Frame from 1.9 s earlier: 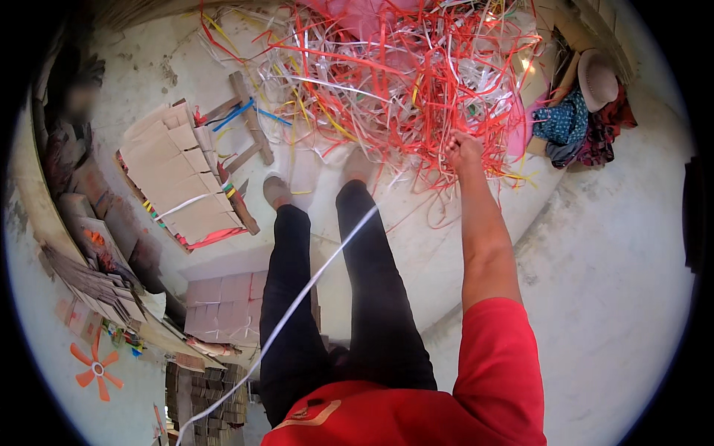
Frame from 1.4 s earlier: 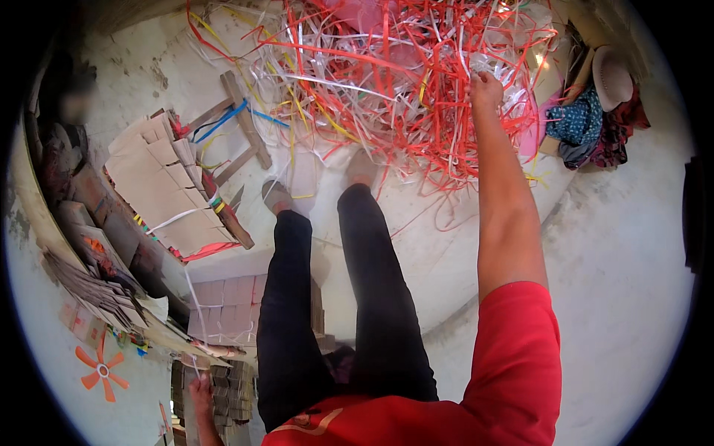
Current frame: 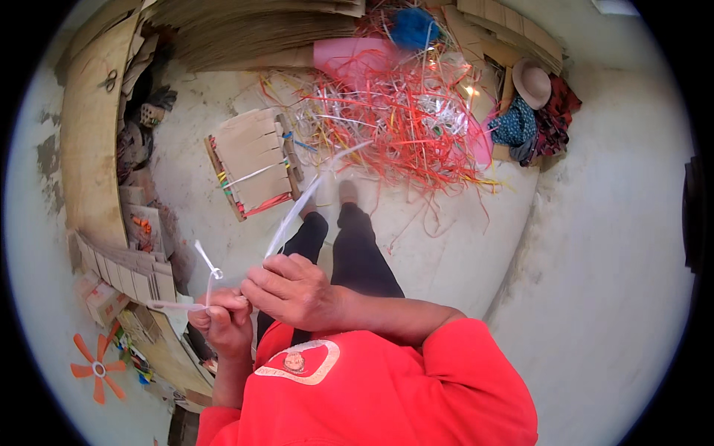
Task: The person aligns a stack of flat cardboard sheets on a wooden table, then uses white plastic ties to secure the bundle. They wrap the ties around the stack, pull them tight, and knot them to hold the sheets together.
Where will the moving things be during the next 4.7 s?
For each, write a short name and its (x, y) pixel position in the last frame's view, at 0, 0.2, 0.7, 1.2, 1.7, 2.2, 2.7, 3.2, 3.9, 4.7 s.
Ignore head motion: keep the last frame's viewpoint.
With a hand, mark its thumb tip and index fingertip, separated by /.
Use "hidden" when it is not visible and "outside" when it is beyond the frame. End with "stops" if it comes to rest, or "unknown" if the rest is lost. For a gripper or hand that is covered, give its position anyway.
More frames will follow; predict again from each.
white plastic tie: (209, 290) (209, 314) (177, 311) (122, 265) (96, 252) (76, 204) (90, 174) (105, 141) (95, 101) (95, 101)
white plastic tie: (299, 206) (289, 234) (166, 300) (81, 263) (71, 255) (68, 216) (84, 180) (91, 153) (102, 158) (83, 100)
left hand: (209, 315)/(236, 304) (172, 329)/(202, 330) (140, 306)/(147, 305) (113, 287)/(123, 277) (72, 270)/(79, 253) (77, 271)/(80, 265) (95, 288)/(97, 283) (91, 246)/(95, 241) (120, 228)/(120, 243) (100, 196)/(93, 193)
right hand: (263, 294)/(254, 284) (227, 310)/(230, 305) (207, 295)/(213, 293) (100, 263)/(107, 267) (83, 250)/(88, 250) (80, 162)/(84, 157) (110, 85)/(114, 84) (125, 56)/(129, 49) (98, 76)/(93, 76) (96, 122)/(92, 124)

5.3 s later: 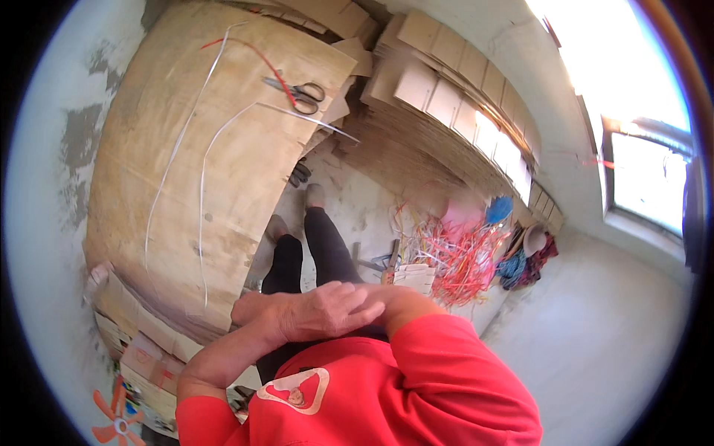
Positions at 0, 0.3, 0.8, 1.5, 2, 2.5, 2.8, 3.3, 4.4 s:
stack of flat cardboard sheets: (457, 123) (457, 123) (457, 123) (472, 137) (454, 127) (448, 118) (441, 120) stops
left hand: (354, 316)/(374, 303) (399, 319)/(417, 307) (461, 299)/(475, 294) (459, 140)/(491, 134) (448, 129)/(476, 117) (452, 139)/(478, 120) (447, 132)/(479, 121) (459, 131)/(483, 125) (468, 131)/(485, 121)
right hand: (260, 330)/(256, 325) (254, 343)/(248, 338) (295, 284)/(287, 277) (469, 148)/(464, 159) (451, 171)/(444, 167) (446, 170)/(433, 158) (452, 168)/(437, 155) (451, 165)/(442, 154) (460, 171)/(449, 158)

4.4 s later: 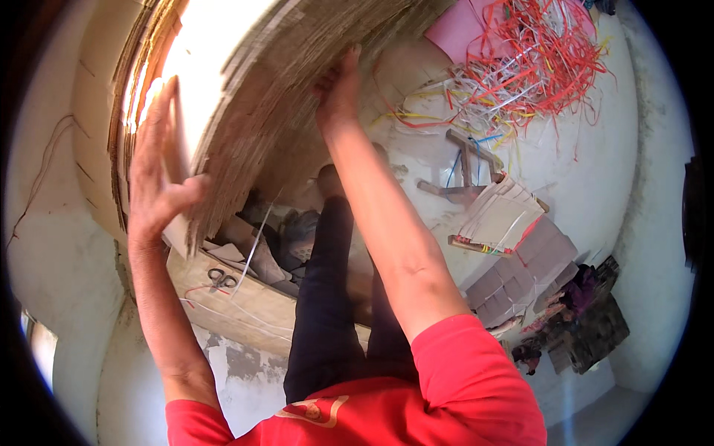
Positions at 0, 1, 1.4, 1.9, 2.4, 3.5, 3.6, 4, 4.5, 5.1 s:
stack of flat cardboard sheets: (240, 67) (101, 351) outside outside outside (311, 384) (310, 384) (310, 381) (312, 384) (314, 389)
left hand: (199, 177)/(173, 79) (335, 266)/(358, 223) (462, 384)/(493, 410) (337, 442)/outside (337, 417)/(315, 419) (333, 358)/(332, 349) (332, 357)/(332, 349) (330, 358)/(328, 348) (332, 351)/(332, 343) (335, 359)/(336, 352)

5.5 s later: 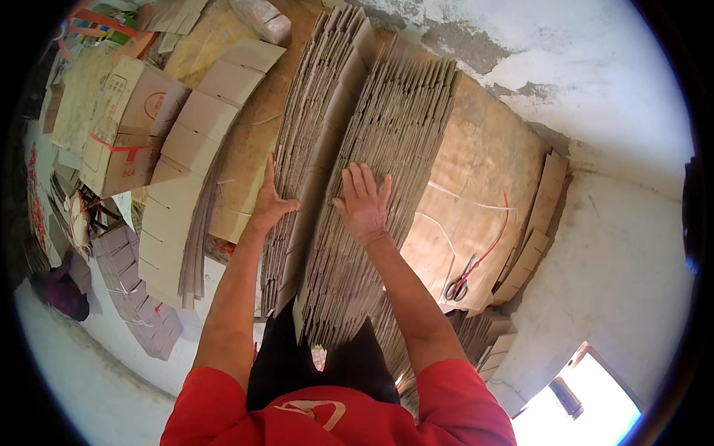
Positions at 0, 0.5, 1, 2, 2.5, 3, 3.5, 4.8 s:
stack of flat cardboard sheets: (348, 184) (352, 186) (356, 193) (361, 193) (359, 188) (357, 188) (355, 190) (359, 195)
left hand: (300, 203)/(270, 154) (294, 207)/(267, 157) (320, 241)/(290, 190) (319, 222)/(293, 172) (324, 228)/(288, 170) (323, 227)/(285, 170) (309, 219)/(275, 165) (329, 238)/(292, 188)
right hand: (341, 201)/(344, 174) (338, 200)/(331, 177) (339, 200)/(332, 178) (343, 198)/(338, 177) (344, 195)/(343, 173) (350, 196)/(346, 173) (339, 197)/(349, 176) (401, 217)/(413, 204)

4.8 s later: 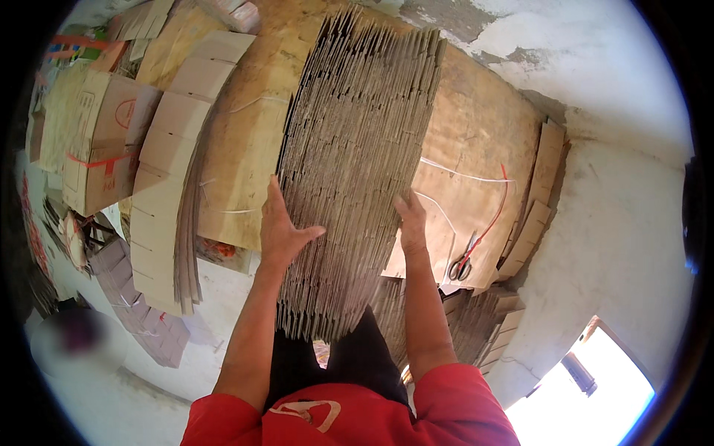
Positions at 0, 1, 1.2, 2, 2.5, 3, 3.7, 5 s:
stack of flat cardboard sheets: (346, 178) (347, 181) (358, 137) (357, 151) (360, 134) (359, 176) (353, 175) (365, 174)
left hand: (317, 228)/(273, 179) (269, 186)/(275, 182) (291, 103)/(288, 104) (318, 177)/(296, 141) (329, 132)/(307, 104) (329, 199)/(305, 157) (323, 206)/(303, 162) (324, 207)/(307, 163)
right hand: (393, 198)/(405, 183) (397, 214)/(379, 206) (427, 141)/(405, 131) (405, 177)/(386, 166) (408, 130)/(391, 124) (403, 181)/(398, 168) (388, 196)/(388, 184) (409, 113)/(440, 93)

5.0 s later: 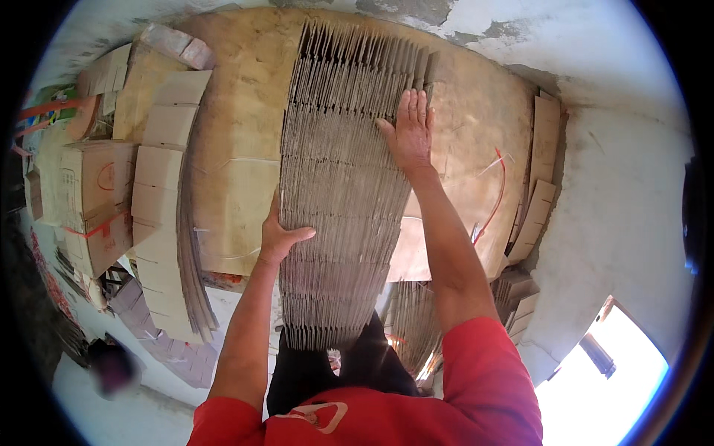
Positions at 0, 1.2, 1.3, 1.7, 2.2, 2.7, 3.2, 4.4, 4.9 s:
right hand: (380, 116)/(411, 88) (414, 66)/(420, 55) (412, 65)/(421, 55) (407, 67)/(415, 54) (401, 65)/(405, 49) (388, 58)/(396, 47) (368, 56)/(383, 53) (362, 61)/(332, 41) (351, 60)/(317, 41)

